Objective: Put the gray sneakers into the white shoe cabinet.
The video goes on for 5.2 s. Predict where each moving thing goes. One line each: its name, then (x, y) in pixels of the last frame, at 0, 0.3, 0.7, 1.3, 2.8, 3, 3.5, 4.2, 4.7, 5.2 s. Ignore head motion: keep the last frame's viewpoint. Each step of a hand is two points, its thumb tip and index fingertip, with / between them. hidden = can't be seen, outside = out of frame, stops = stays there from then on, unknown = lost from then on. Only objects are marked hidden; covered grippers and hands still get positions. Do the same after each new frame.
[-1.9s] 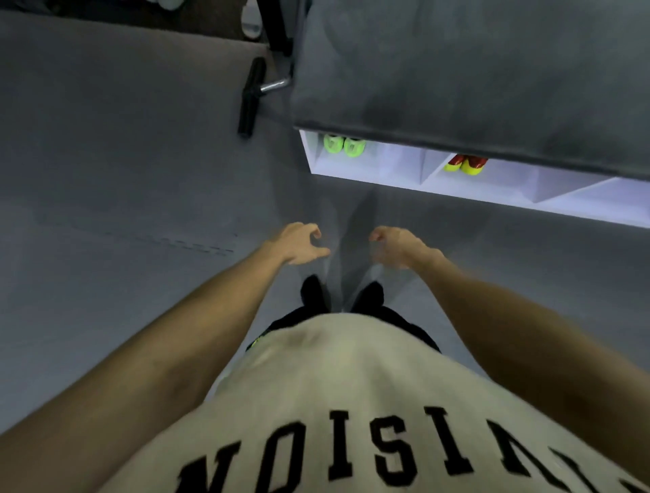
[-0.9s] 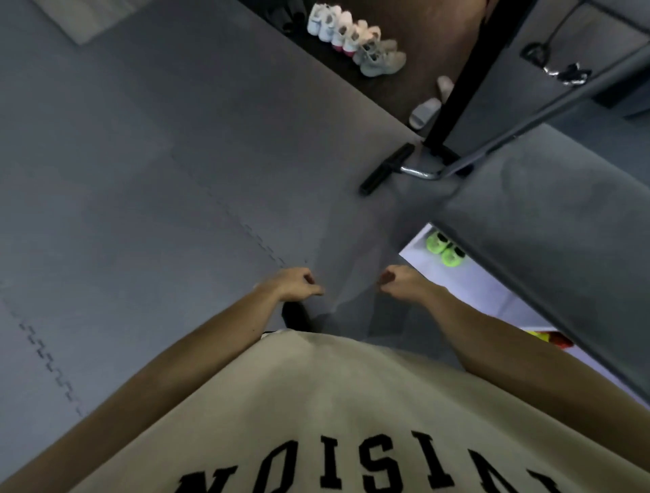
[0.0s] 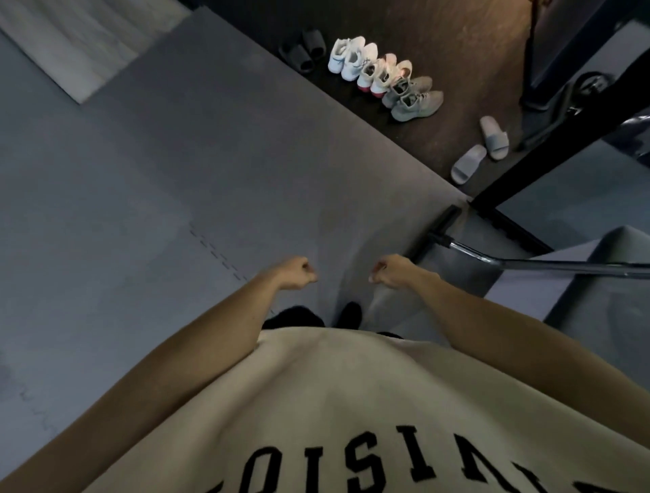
gray sneaker: (406, 90) (406, 90) (406, 90) (406, 90) (411, 90) (409, 92) (415, 45) outside outside outside
gray sneaker: (417, 106) (417, 106) (417, 106) (417, 106) (422, 103) (420, 104) (428, 52) outside outside outside
left hand: (319, 276)/(309, 273) (319, 190)/(312, 194) (314, 100)/(309, 105) outside/(355, 2) (388, 92)/(393, 93) (393, 90)/(396, 93) (402, 36)/(409, 43) outside outside outside
right hand: (369, 280)/(375, 277) (363, 197)/(367, 198) (363, 113)/(367, 119) (401, 8)/(405, 22) (394, 101)/(400, 103) (401, 102)/(403, 102) (414, 39)/(414, 46) outside outside outside

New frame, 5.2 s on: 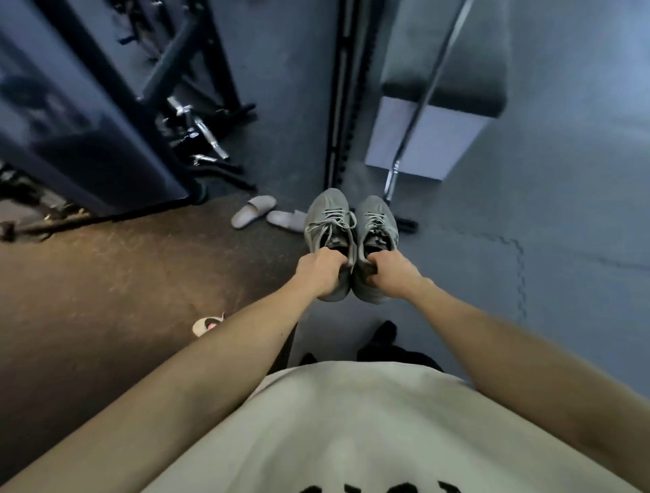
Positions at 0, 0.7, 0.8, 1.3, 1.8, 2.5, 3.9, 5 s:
gray sneaker: (330, 239) (593, 275) (630, 278) outside outside outside (635, 33) (461, 113)
gray sneaker: (376, 244) (631, 308) outside outside outside outside (641, 11) (467, 101)
left hand: (337, 274)/(340, 273) (580, 304)/(580, 309) (613, 304)/(614, 308) outside outside outside outside (473, 119)/(475, 116)
right hand: (372, 275)/(378, 276) (608, 332)/(616, 333) (640, 332)/(648, 333) outside outside outside outside (475, 103)/(469, 105)

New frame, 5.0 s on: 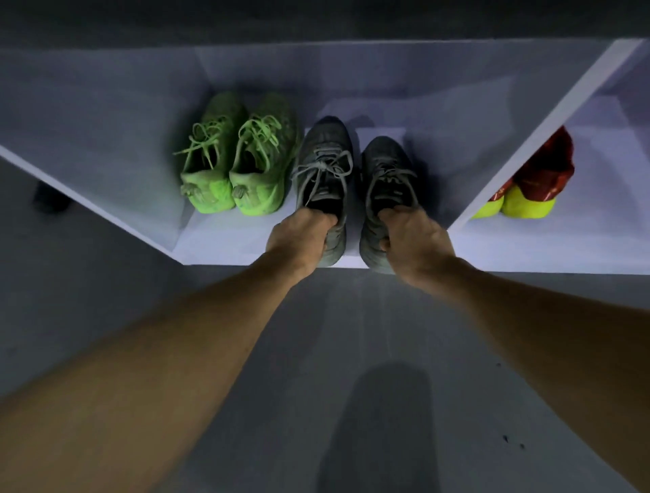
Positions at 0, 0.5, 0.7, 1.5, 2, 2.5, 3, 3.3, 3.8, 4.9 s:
gray sneaker: (324, 188) (327, 143) (325, 140) (330, 190) (330, 190) (330, 190) (330, 190) (330, 190) hidden hidden
gray sneaker: (389, 201) (379, 151) (379, 147) (387, 188) (387, 188) (387, 188) (387, 188) hidden hidden hidden
left hand: (321, 239)/(325, 237) (325, 174)/(335, 156) (331, 202)/(336, 156) unknown
right hand: (391, 234)/(382, 219) (366, 188)/(366, 168) (360, 194)/(366, 161) unknown

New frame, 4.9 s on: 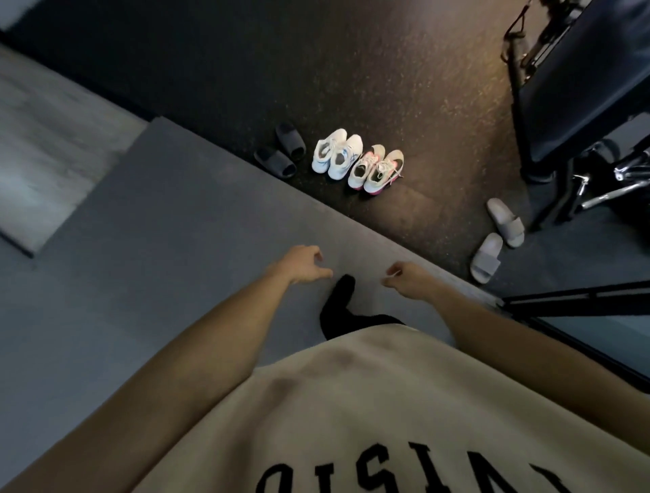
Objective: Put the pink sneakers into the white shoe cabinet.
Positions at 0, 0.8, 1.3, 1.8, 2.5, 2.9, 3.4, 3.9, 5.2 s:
white and pink sneaker: (366, 167) (366, 167) (366, 167) (368, 164) (380, 101) (385, 55) (404, 47) (437, 89) outside
white and pink sneaker: (384, 173) (384, 173) (384, 173) (388, 171) (405, 113) (417, 67) (436, 63) (449, 121) outside
left hand: (332, 270)/(318, 257) (342, 104)/(336, 103) (357, 143)/(356, 138) (355, 181)/(358, 179) (364, 113)/(367, 112) (371, 64)/(376, 61) (387, 54)/(391, 53) (398, 84)/(407, 85) (355, 490)/(353, 492)
right hand: (382, 278)/(389, 273) (380, 126)/(387, 134) (378, 143)/(385, 148) (367, 184)/(371, 181) (384, 116)/(386, 119) (391, 69)/(393, 74) (405, 69)/(409, 72) (400, 103)/(399, 107) outside

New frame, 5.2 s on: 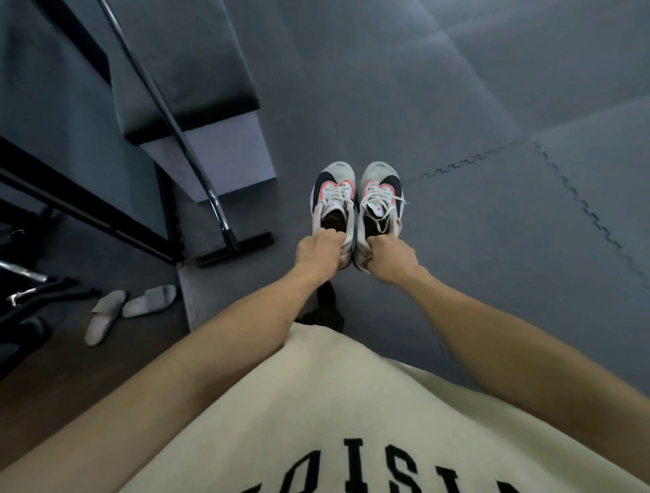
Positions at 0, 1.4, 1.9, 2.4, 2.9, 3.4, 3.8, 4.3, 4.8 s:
white and pink sneaker: (333, 211) outside outside outside outside outside outside outside outside
white and pink sneaker: (380, 212) outside outside outside outside outside outside outside outside
left hand: (335, 244)/(337, 243) outside outside outside outside outside outside outside outside
right hand: (369, 252)/(374, 253) outside outside outside outside outside outside outside outside

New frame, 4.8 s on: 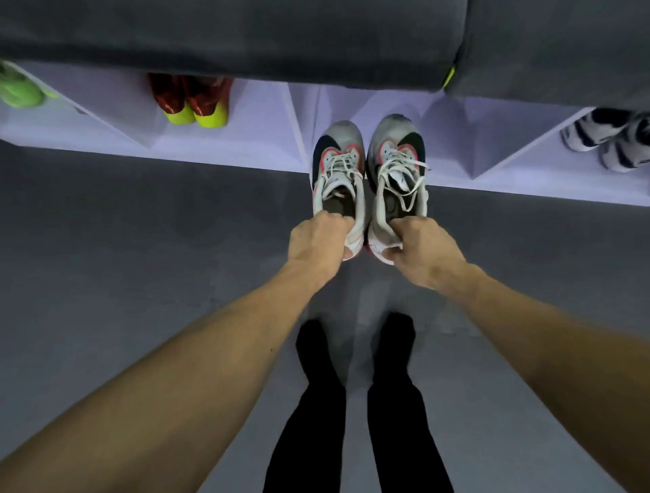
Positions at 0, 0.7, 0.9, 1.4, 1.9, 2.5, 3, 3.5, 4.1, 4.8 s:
white and pink sneaker: (338, 186) (340, 126) (338, 107) (336, 109) (336, 109) (336, 109) (336, 109) (336, 109) hidden hidden
white and pink sneaker: (397, 185) (368, 129) (366, 112) (371, 113) (371, 113) (371, 113) (371, 113) (371, 113) hidden hidden
left hand: (342, 244)/(341, 236) (338, 144)/(342, 137) (338, 123)/(342, 111) (345, 157)/(343, 121) (354, 231)/(343, 192) outside/(303, 374) outside/(100, 428) outside outside outside
right hand: (387, 245)/(389, 241) (363, 152)/(366, 142) (359, 136)/(363, 126) (367, 147)/(376, 118) (390, 226)/(399, 193) outside/(514, 353) outside/(359, 297) outside outside outside

